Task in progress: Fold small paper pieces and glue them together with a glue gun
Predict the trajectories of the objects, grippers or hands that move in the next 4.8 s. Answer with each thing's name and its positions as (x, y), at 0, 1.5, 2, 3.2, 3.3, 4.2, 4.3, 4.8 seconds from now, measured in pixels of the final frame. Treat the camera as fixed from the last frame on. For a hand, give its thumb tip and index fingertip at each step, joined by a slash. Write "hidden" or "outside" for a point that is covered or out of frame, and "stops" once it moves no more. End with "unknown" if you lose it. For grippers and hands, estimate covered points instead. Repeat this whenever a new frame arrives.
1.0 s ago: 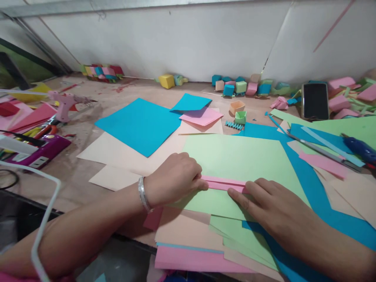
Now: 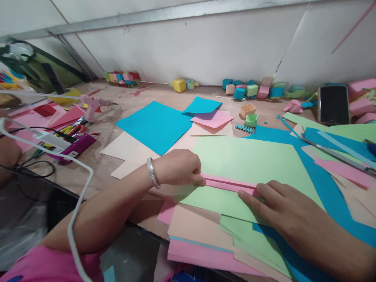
folded pink paper strip: (230, 185) (226, 183) (226, 183) (239, 190) (239, 190) (248, 188) (248, 189) (257, 188)
left hand: (205, 182)/(191, 183) (180, 184)/(214, 190) (182, 170)/(178, 174) (223, 187)/(220, 195) (224, 192)/(220, 194) (236, 187)/(231, 190) (235, 188)/(232, 192) (250, 192)/(239, 195)
right hand: (267, 208)/(243, 196) (265, 206)/(248, 198) (265, 208)/(248, 199) (277, 196)/(273, 206) (278, 200)/(273, 208) (288, 189)/(282, 202) (287, 192)/(281, 203) (284, 187)/(282, 199)

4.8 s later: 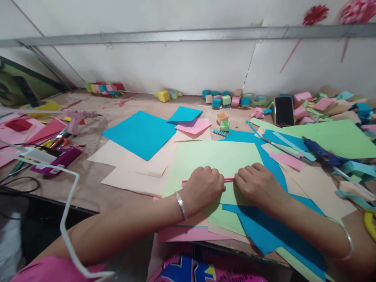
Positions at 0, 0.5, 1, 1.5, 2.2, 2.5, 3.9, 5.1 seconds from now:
folded pink paper strip: (227, 180) (219, 173) (220, 168) (219, 170) (219, 174) (225, 187) (167, 182) (200, 154)
left hand: (222, 184)/(214, 188) (209, 171)/(208, 178) (209, 170)/(205, 175) (210, 171)/(208, 176) (211, 174)/(209, 179) (228, 190)/(219, 192) (214, 179)/(204, 187) (186, 152)/(185, 158)
right hand: (245, 177)/(244, 186) (236, 174)/(234, 177) (238, 170)/(237, 166) (237, 170)/(244, 171) (235, 173)/(234, 177) (235, 182)/(237, 191) (223, 179)/(227, 178) (223, 150)/(218, 152)

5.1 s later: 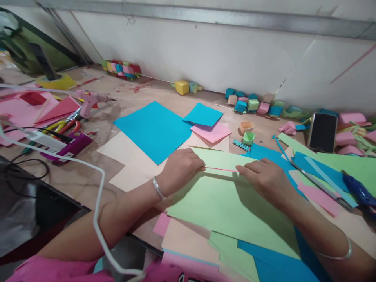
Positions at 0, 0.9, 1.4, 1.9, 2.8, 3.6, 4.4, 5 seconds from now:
folded pink paper strip: (219, 169) (214, 177) (220, 180) (221, 181) (213, 181) (214, 165) (229, 185) (230, 188)
left hand: (204, 166)/(201, 171) (202, 172)/(199, 176) (204, 179)/(207, 177) (209, 185)/(215, 180) (196, 184)/(195, 190) (235, 169)/(232, 161) (237, 194)/(230, 194) (237, 190)/(231, 200)
right hand: (247, 171)/(238, 170) (231, 183)/(229, 181) (235, 185)/(234, 188) (236, 185)/(227, 181) (238, 187)/(227, 180) (237, 199)/(228, 183) (241, 178)/(239, 178) (237, 183)/(234, 184)

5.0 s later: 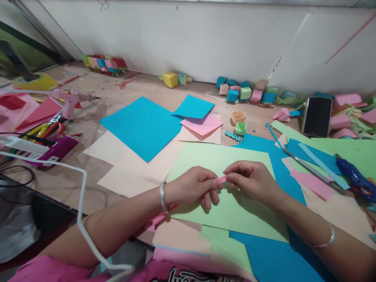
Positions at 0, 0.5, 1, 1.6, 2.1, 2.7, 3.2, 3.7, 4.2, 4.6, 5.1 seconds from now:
folded pink paper strip: (220, 181) (220, 187) (214, 180) (216, 177) (211, 178) (213, 180) (226, 162) (225, 157) (222, 158) (221, 156) (219, 162)
left hand: (226, 182)/(221, 193) (229, 188)/(222, 201) (214, 183)/(222, 190) (222, 187)/(224, 190) (215, 177)/(222, 181) (208, 170)/(216, 164) (221, 176)/(220, 159) (212, 164)/(212, 157) (209, 160)/(208, 150) (210, 160)/(206, 150) (210, 160)/(207, 160)
right hand: (227, 176)/(224, 177) (225, 184)/(220, 182) (244, 156)/(244, 154) (255, 152)/(255, 146) (244, 185)/(239, 178) (226, 209)/(212, 195) (245, 162)/(245, 156) (243, 157)/(243, 152) (241, 158)/(241, 156) (237, 162)/(237, 162) (233, 167)/(233, 169)

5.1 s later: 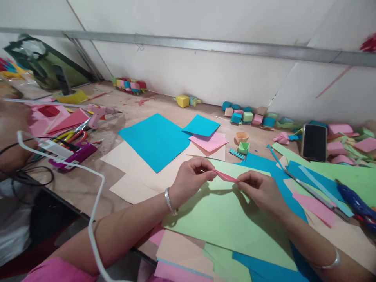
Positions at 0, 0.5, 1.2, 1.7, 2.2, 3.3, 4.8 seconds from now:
folded pink paper strip: (226, 177) (223, 178) (229, 182) (229, 181) (228, 179) (227, 195) (229, 200)
left hand: (218, 174)/(215, 174) (222, 187)/(218, 171) (216, 178)/(218, 177) (218, 178)/(216, 180) (214, 176)/(212, 177) (231, 198)/(227, 203) (234, 204)/(228, 218)
right hand: (238, 183)/(238, 185) (240, 186)/(238, 189) (245, 186)/(242, 190) (244, 184)/(243, 188) (246, 182)/(244, 186) (229, 193)/(231, 199) (235, 194)/(231, 193)

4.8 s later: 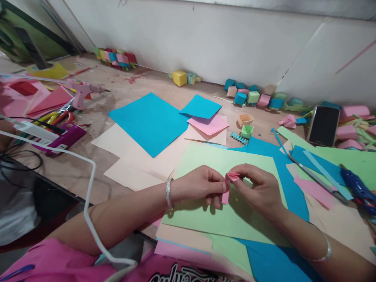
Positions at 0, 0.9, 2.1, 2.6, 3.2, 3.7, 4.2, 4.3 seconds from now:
folded pink paper strip: (228, 185) (230, 183) (235, 185) (227, 169) (227, 175) (225, 176) (228, 170) (228, 172)
left hand: (233, 189)/(227, 203) (231, 203)/(226, 201) (228, 188)/(239, 197) (224, 174)/(229, 175) (221, 180)/(231, 181) (221, 182)/(232, 182) (227, 175)/(227, 165) (227, 176)/(228, 164)
right hand: (235, 179)/(231, 178) (235, 172)/(235, 171) (231, 178)/(233, 182) (235, 173)/(231, 170) (235, 177)/(228, 171) (232, 178)/(225, 177) (241, 178)/(232, 180) (241, 179)/(232, 180)

